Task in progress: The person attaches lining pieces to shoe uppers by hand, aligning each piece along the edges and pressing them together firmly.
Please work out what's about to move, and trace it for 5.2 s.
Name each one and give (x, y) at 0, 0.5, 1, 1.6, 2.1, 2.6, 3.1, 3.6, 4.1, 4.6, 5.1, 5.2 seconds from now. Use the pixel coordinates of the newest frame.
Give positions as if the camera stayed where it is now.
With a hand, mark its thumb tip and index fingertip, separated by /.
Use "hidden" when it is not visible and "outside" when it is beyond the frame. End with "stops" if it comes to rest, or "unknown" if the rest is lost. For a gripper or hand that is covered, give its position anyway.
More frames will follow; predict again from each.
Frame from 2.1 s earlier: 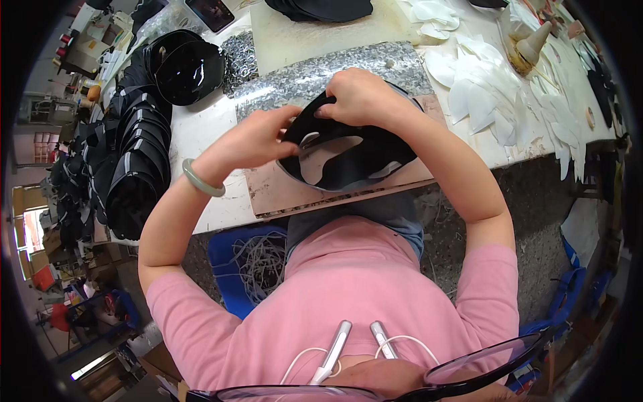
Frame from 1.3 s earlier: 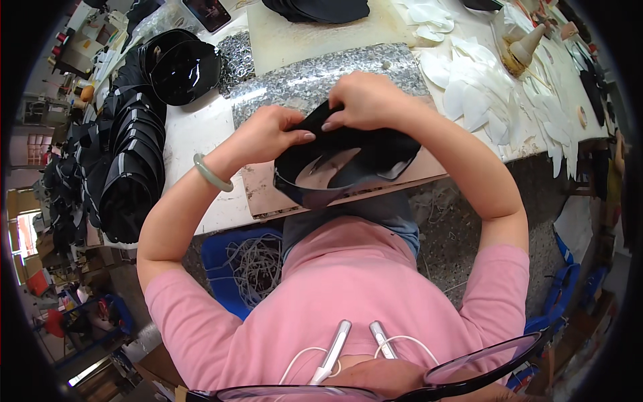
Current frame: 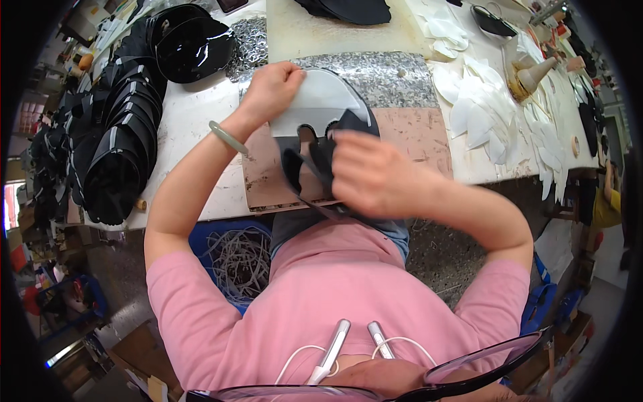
black patent shoe upper with lining: (321, 136) (336, 145) (348, 142) (393, 103) (396, 125) (397, 130) (396, 134) (402, 134) (404, 138) stops
left hand: (306, 74)/(303, 77) (337, 149)/(352, 112) (334, 128)/(349, 111) (344, 178)/(352, 167) (337, 195)/(339, 178) (337, 192)/(343, 177) (344, 194)/(356, 176) (341, 191)/(346, 179) (336, 196)/(347, 176) (335, 188)/(351, 169) (344, 189)/(363, 168) (343, 189)/(362, 169)
right hand: (353, 194)/(358, 190) (352, 139)/(348, 84) (388, 159)/(389, 145) (392, 142)/(396, 124) (373, 157)/(379, 139) (377, 164)/(380, 146) (375, 183)/(381, 153) (380, 156)/(378, 145) (390, 161)/(388, 156) (391, 163)/(404, 143) (382, 169)/(390, 152) (381, 169)/(389, 144)

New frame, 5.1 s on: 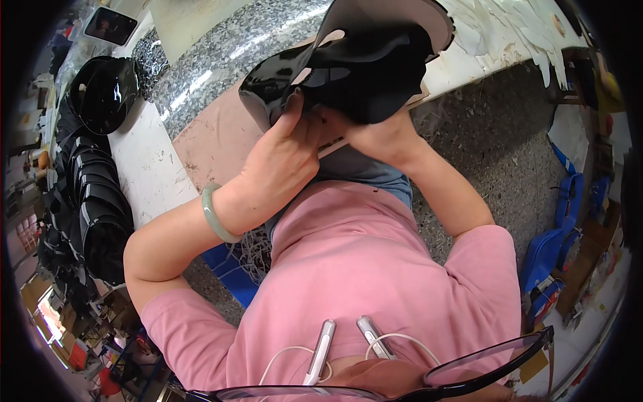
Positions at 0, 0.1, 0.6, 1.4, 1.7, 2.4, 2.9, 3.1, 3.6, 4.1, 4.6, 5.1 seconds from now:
black patent shoe upper with lining: (347, 65) (343, 65) (339, 108) (357, 70) (359, 75) (362, 68) (292, 50) (272, 103) (265, 112) (271, 108) (252, 126) (272, 118)
left hand: (298, 152)/(311, 119) (298, 152)/(311, 120) (301, 158)/(314, 131) (300, 147)/(304, 122) (304, 143)/(311, 112) (318, 121)/(362, 88) (256, 59)/outside (234, 118)/(214, 81) (226, 133)/(234, 122) (238, 121)/(242, 91) (247, 137)/(233, 81) (225, 142)/(247, 123)
right hand: (327, 112)/(327, 88) (326, 113)/(321, 80) (348, 136)/(328, 117) (344, 93)/(347, 79) (355, 98)/(357, 88) (392, 83)/(409, 89) (342, 63)/(360, 44) (300, 71)/(290, 44) (311, 92)/(295, 89) (261, 39)/(266, 26) (278, 118)/(273, 113) (333, 105)/(292, 65)

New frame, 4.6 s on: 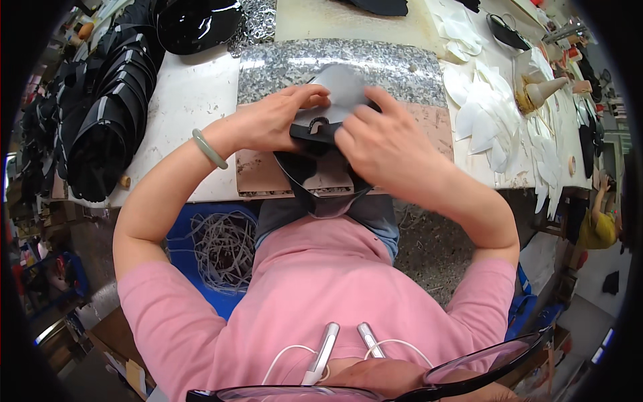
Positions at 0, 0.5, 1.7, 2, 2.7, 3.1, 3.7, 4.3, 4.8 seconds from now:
black patent shoe upper with lining: (327, 141) (341, 144) (337, 136) (338, 136) (339, 134) (339, 140) stops
left hand: (310, 146)/(327, 95) (286, 137)/(319, 135) (303, 113)/(295, 100) (306, 104)/(302, 93) (312, 102)/(311, 94) (315, 102)/(312, 92) (320, 145)/(343, 119) (342, 82)/(354, 60) (323, 131)/(345, 111)
right hand: (358, 149)/(356, 143) (390, 162)/(381, 115) (378, 121)/(391, 109) (380, 123)/(391, 110) (380, 120)/(395, 99) (344, 99)/(364, 89) (353, 83)/(366, 80) (348, 154)/(341, 115) (360, 141)/(369, 99)

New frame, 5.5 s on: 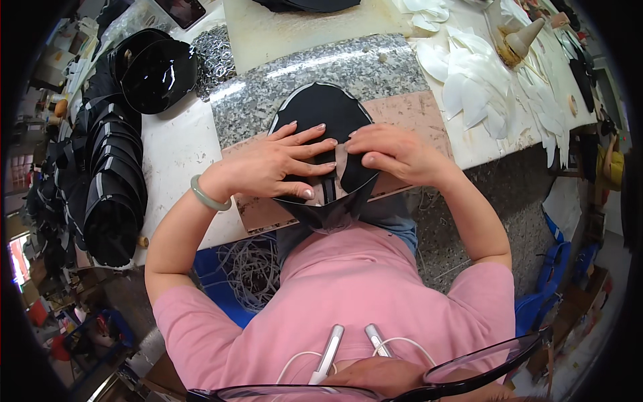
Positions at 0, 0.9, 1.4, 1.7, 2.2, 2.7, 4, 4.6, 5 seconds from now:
black patent shoe upper with lining: (323, 153) (289, 128) (248, 121) (239, 123) (292, 156) (322, 166) (292, 151) (289, 145) (300, 167)
left hand: (310, 199)/(329, 172) (251, 129)/(259, 99) (224, 148)/(229, 98) (234, 173)/(227, 120) (303, 191)/(299, 162) (331, 203)/(336, 181) (307, 169)/(309, 150) (331, 188)/(331, 167) (307, 188)/(296, 150)
right hand: (367, 168)/(359, 154) (318, 128)/(311, 101) (302, 167)/(313, 140) (319, 170)/(321, 145) (351, 211)/(355, 193) (378, 221)/(380, 212) (344, 172)/(346, 164) (349, 174)/(359, 162) (347, 202)/(363, 187)

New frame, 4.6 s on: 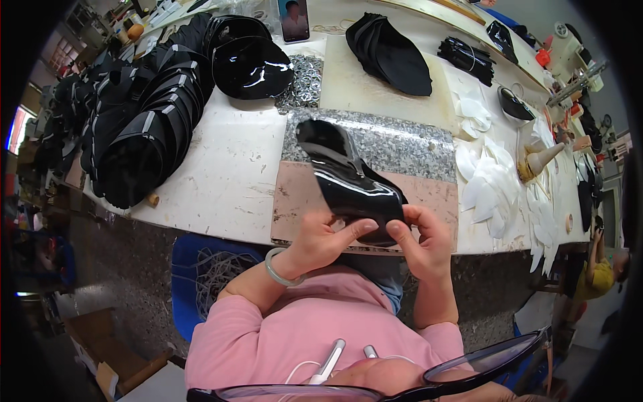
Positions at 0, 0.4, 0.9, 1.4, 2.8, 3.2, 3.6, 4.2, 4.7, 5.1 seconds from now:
black patent shoe upper with lining: (354, 183) (361, 202) (381, 202) (378, 206) (257, 268) (362, 249) (533, 87) (405, 122) (389, 139) (384, 145)
black patent shoe upper with lining: (514, 105) (514, 105) (514, 105) (514, 105) (514, 105) (514, 105) (514, 105) (514, 105) (525, 83) (410, 118)
left hand: (373, 228)/(378, 213) (362, 219)/(363, 188) (367, 278)/(374, 252) (373, 279)/(381, 235) (223, 240)/(228, 214) (301, 188)/(317, 165) (362, 130)/(366, 120) (367, 149)/(369, 120) (356, 160)/(354, 138) (351, 158)/(364, 146)
right hand: (389, 223)/(399, 217) (383, 242)/(399, 235) (411, 262)/(415, 236) (384, 268)/(412, 242) (412, 199)/(375, 173) (469, 223)/(413, 201) (553, 117)/(553, 90) (514, 108)/(511, 111) (507, 65)/(513, 66) (382, 156)/(394, 114)

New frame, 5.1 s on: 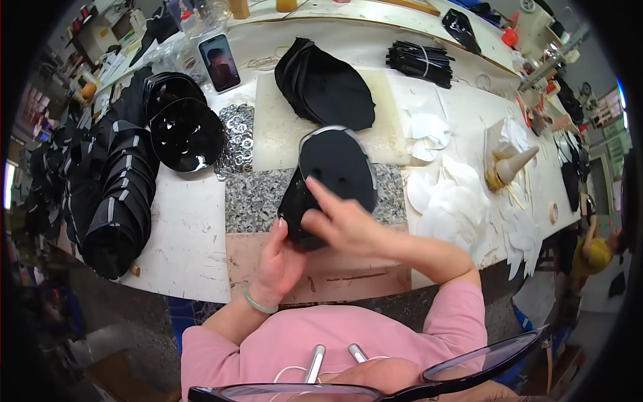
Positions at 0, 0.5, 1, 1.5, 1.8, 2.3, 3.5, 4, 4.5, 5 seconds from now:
black patent shoe upper with lining: (313, 206) (487, 41) (469, 93) (475, 103) stops
black patent shoe upper with lining: (337, 173) (493, 34) (469, 93) (475, 103) stops
black patent shoe upper with grey inside: (188, 136) (188, 136) (183, 139) (155, 119) (147, 127) (277, 285) (290, 197) stops
thin white reinforcement piece: hidden hidden hidden hidden hidden hidden (460, 231) (454, 294) (360, 278) (291, 237)
left hand: (283, 225)/(296, 207) (209, 209)/(211, 196) (199, 172)/(191, 153) (136, 145)/(136, 137) (129, 169)/(133, 152) (254, 259)/(273, 242) (421, 247)/(445, 213) (427, 240)/(449, 215) (340, 280)/(343, 263) (271, 236)/(263, 220)
right hand: (308, 224)/(319, 171) (451, 85)/(463, 53) (472, 107)/(483, 93) (441, 188)/(442, 167) (426, 232)/(429, 217) (465, 235)/(470, 224) (464, 234)/(472, 216) (467, 295)/(470, 293) (384, 278)/(392, 260) (312, 243)/(315, 229)

